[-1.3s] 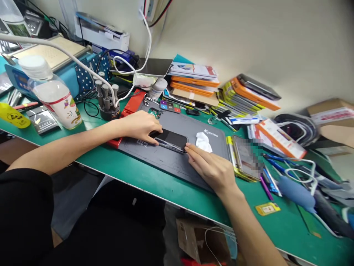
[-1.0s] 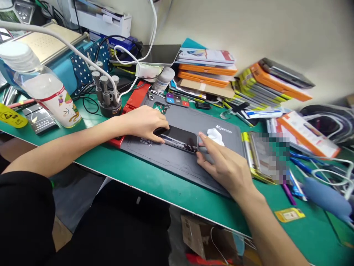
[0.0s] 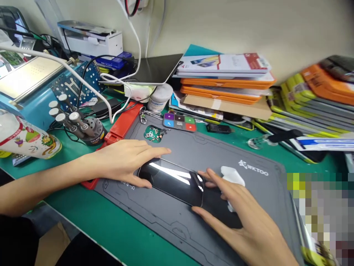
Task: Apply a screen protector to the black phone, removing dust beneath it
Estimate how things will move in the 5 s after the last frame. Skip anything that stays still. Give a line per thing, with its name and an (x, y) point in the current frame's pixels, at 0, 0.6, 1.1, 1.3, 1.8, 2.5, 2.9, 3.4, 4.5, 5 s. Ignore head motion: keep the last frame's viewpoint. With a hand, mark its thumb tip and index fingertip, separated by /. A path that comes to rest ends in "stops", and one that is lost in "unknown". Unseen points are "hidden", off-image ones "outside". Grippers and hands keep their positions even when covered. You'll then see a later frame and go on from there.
clear glass screen protector: (170, 180) (168, 178) (166, 180) (165, 180) (172, 176) (179, 174) (177, 174) (175, 175) (166, 180) (166, 180)
left hand: (152, 185)/(169, 152) (145, 185)/(155, 157) (142, 186)/(153, 158) (142, 186)/(152, 158) (146, 178)/(158, 154) (146, 174)/(162, 151) (146, 174)/(162, 151) (144, 174)/(159, 151) (143, 185)/(153, 157) (143, 185)/(152, 158)
right hand: (201, 204)/(209, 170) (195, 202)/(201, 169) (194, 201)/(196, 169) (192, 200)/(195, 170) (197, 201)/(208, 167) (203, 201)/(212, 169) (204, 201)/(209, 182) (205, 202)/(208, 183) (192, 204)/(194, 178) (191, 204)/(192, 178)

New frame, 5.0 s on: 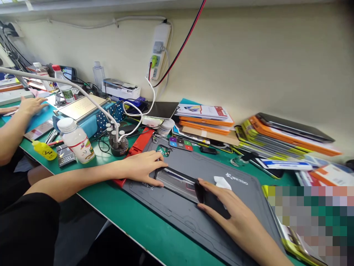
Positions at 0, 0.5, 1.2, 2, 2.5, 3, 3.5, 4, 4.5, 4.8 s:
clear glass screen protector: (179, 184) (178, 184) (183, 181) (185, 180) stops
left hand: (162, 187)/(167, 166) (163, 186)/(168, 166) (166, 182)/(172, 164) (167, 182)/(172, 163) (166, 180)/(172, 162) stops
right hand: (201, 203)/(199, 183) (201, 204)/(201, 189) (206, 202)/(207, 177) (209, 202)/(209, 183) (208, 199)/(210, 180) (208, 197)/(208, 180) (209, 199)/(208, 185) (210, 200)/(208, 187) stops

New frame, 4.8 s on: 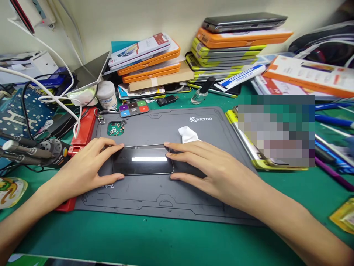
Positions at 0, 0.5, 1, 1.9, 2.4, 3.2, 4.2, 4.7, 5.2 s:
right hand: (175, 174)/(169, 160) (177, 176)/(170, 160) (178, 176)/(172, 165) (180, 179)/(173, 171) (182, 184)/(173, 175) (187, 183)/(169, 178) (185, 186)/(171, 178) (182, 190)/(171, 179) (182, 194)/(168, 179)

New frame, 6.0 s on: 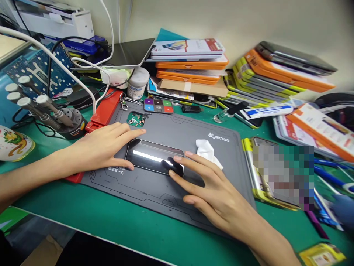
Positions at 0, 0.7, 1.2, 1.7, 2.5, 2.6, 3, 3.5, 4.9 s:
clear glass screen protector: (155, 157) (154, 156) (154, 156) (146, 161) (148, 161) (146, 159) (146, 159) (148, 160) (146, 158)
white cleaning wipe: (208, 154) (208, 154) (205, 152) (181, 168) (180, 157) (180, 154) (182, 178) (178, 174) (164, 174)
left hand: (133, 167)/(143, 132) (134, 166)/(143, 133) (133, 156)/(140, 131) (123, 143)/(114, 152) (123, 146)/(111, 151) stops
right hand: (184, 196)/(169, 175) (169, 202)/(160, 171) (204, 158)/(200, 143) (187, 182)/(178, 172) (176, 163)/(170, 150) (177, 163)/(171, 150) (174, 190)/(169, 168) (169, 184)/(163, 165) (157, 186)/(149, 168)

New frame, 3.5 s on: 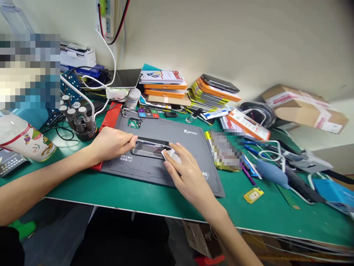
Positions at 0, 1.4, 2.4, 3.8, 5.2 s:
white cleaning wipe: (171, 157) (162, 158) (159, 153) (142, 144) (152, 145)
right hand: (167, 163)/(161, 153) (159, 166)/(152, 155) (155, 160)/(148, 152) (137, 151)/(131, 144) (149, 150)/(143, 144)

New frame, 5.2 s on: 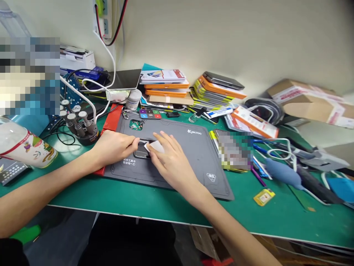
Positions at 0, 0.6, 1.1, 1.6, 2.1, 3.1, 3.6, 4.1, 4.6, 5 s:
white cleaning wipe: (155, 147) (140, 145) (175, 150) (143, 143) (167, 145) (156, 144) (154, 143) (156, 144) (150, 141) (147, 139)
left hand: (137, 141)/(127, 148) (132, 140)/(124, 147) (133, 138)/(122, 148) (132, 137)/(121, 147) (134, 139)/(123, 148) (134, 141)/(125, 149) (133, 141)/(125, 150) (131, 137)/(124, 150) stops
right hand: (152, 153)/(146, 146) (136, 151)/(131, 145) (174, 156)/(167, 149) (142, 150)/(136, 143) (164, 149)/(158, 144) (153, 149)/(148, 142) (149, 148)/(144, 143) (151, 150)/(145, 145) (146, 148)/(140, 143) (145, 145)/(139, 143)

